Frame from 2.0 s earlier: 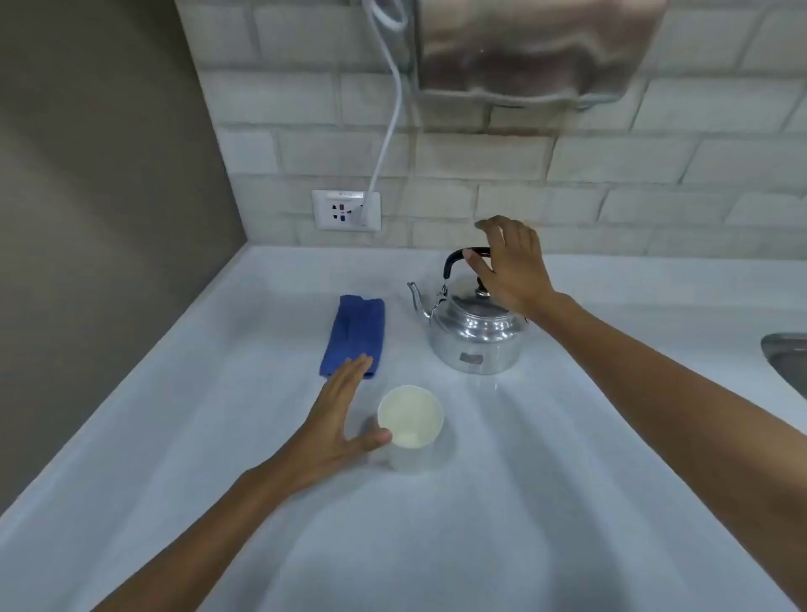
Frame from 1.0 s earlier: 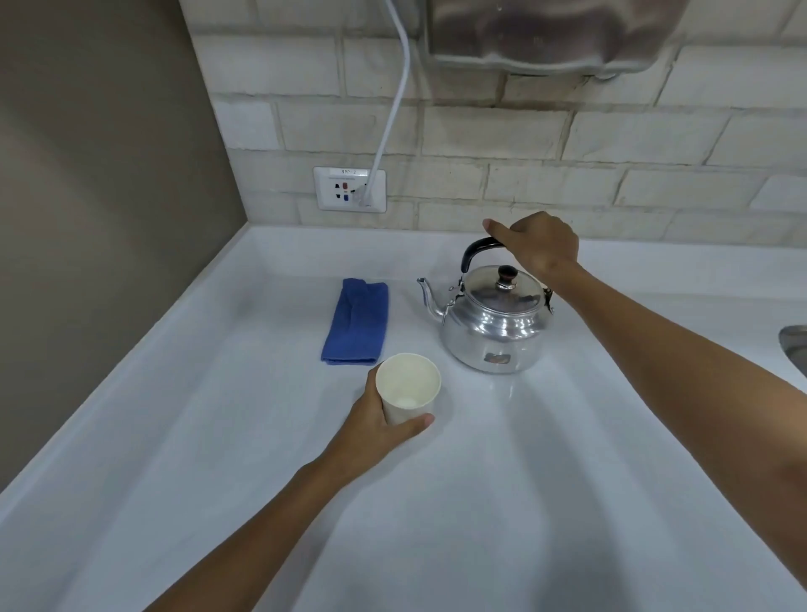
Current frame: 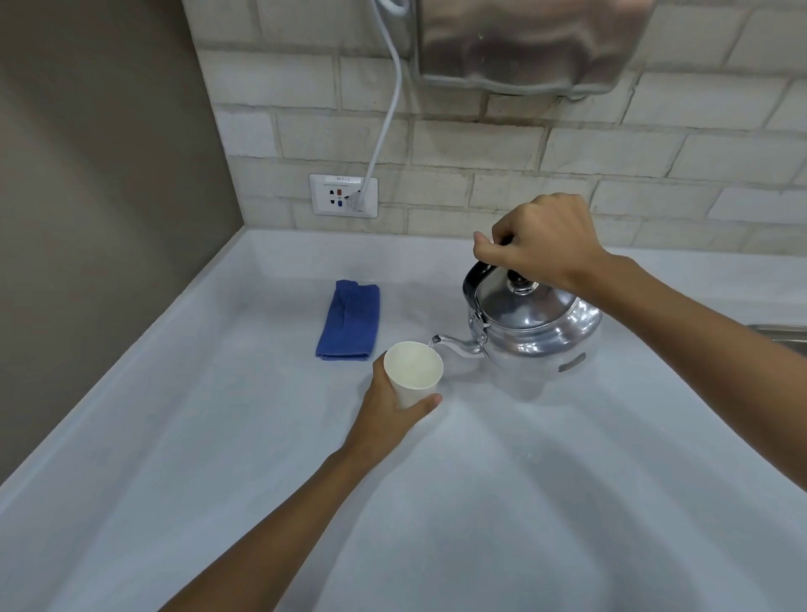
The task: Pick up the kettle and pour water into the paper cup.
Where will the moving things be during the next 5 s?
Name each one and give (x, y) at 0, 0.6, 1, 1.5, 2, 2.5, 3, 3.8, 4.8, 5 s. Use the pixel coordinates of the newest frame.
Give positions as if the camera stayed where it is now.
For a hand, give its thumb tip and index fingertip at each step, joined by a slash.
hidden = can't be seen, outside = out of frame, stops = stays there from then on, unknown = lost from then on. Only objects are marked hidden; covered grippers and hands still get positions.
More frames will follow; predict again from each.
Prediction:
silver kettle with black handle: (537, 323) (538, 309) (540, 303) (546, 300) (553, 296) (555, 297) (556, 295) (555, 293) (493, 316) (484, 307)
right hand: (484, 232)/(520, 249) (471, 226)/(515, 243) (469, 218)/(515, 237) (474, 215)/(518, 235) (481, 209)/(523, 225) (480, 209)/(524, 223) (481, 206)/(525, 219) (480, 204)/(526, 218) (495, 219)/(510, 249) (491, 220)/(497, 246)

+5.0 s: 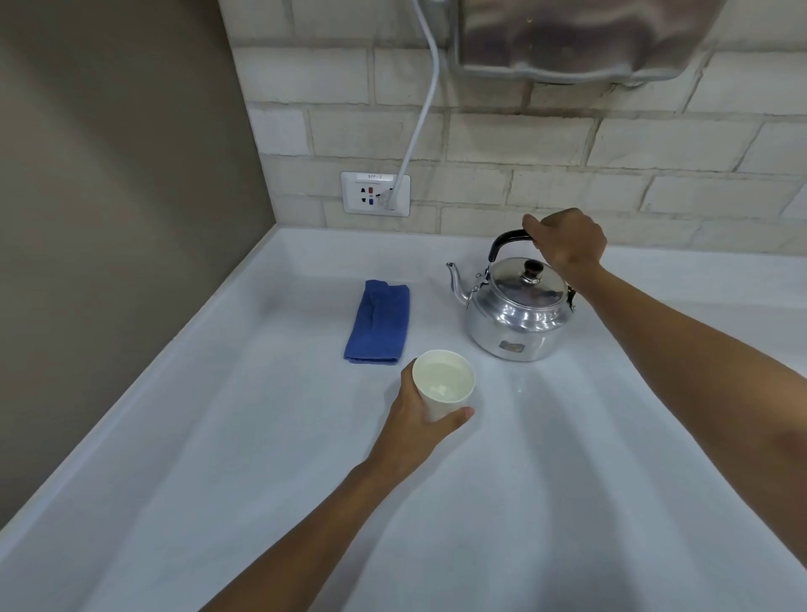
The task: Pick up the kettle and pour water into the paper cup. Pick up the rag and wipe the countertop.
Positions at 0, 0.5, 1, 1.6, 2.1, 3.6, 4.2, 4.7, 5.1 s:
folded blue rag: (380, 323) (380, 323) (380, 323) (385, 324) (382, 384) (348, 513) (425, 535) (461, 540) (519, 516)
left hand: (472, 411)/(428, 359) (472, 410)/(428, 360) (377, 381)/(353, 334) (393, 310)/(380, 292) (388, 373)/(393, 344) (354, 498)/(341, 449) (360, 452)/(349, 406) (356, 452)/(338, 411) (354, 451)/(338, 411)
right hand: (532, 221)/(537, 249) (520, 221)/(530, 247) (516, 315)/(530, 290) (488, 416)/(516, 380) (488, 417)/(512, 380) (488, 418)/(512, 385) (461, 470)/(469, 422) (445, 555)/(447, 503) (495, 518)/(501, 462)

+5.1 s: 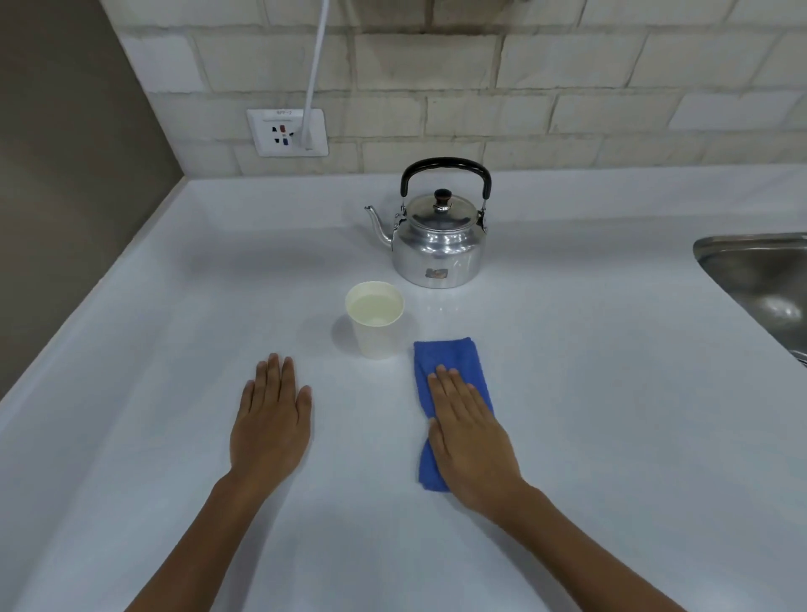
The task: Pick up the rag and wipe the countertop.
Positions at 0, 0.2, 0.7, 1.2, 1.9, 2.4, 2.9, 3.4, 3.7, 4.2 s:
folded blue rag: (451, 411) (513, 355) (476, 347) (449, 341) (428, 411) (398, 435) (384, 444) (321, 434) (319, 369) (271, 324)
left hand: (300, 388)/(279, 355) (301, 387)/(280, 354) (303, 389)/(282, 356) (302, 387)/(281, 354) (302, 386)/(279, 353) (303, 386)/(279, 353) (378, 389)/(353, 347) (334, 411)/(314, 371) (333, 347)/(312, 319) (284, 310)/(267, 286)
right hand: (433, 419)/(435, 373) (504, 357)/(510, 326) (469, 349)/(462, 311) (438, 342)/(424, 310) (415, 420)/(410, 375) (376, 445)/(382, 407) (444, 350)/(450, 317) (437, 356)/(445, 323) stops

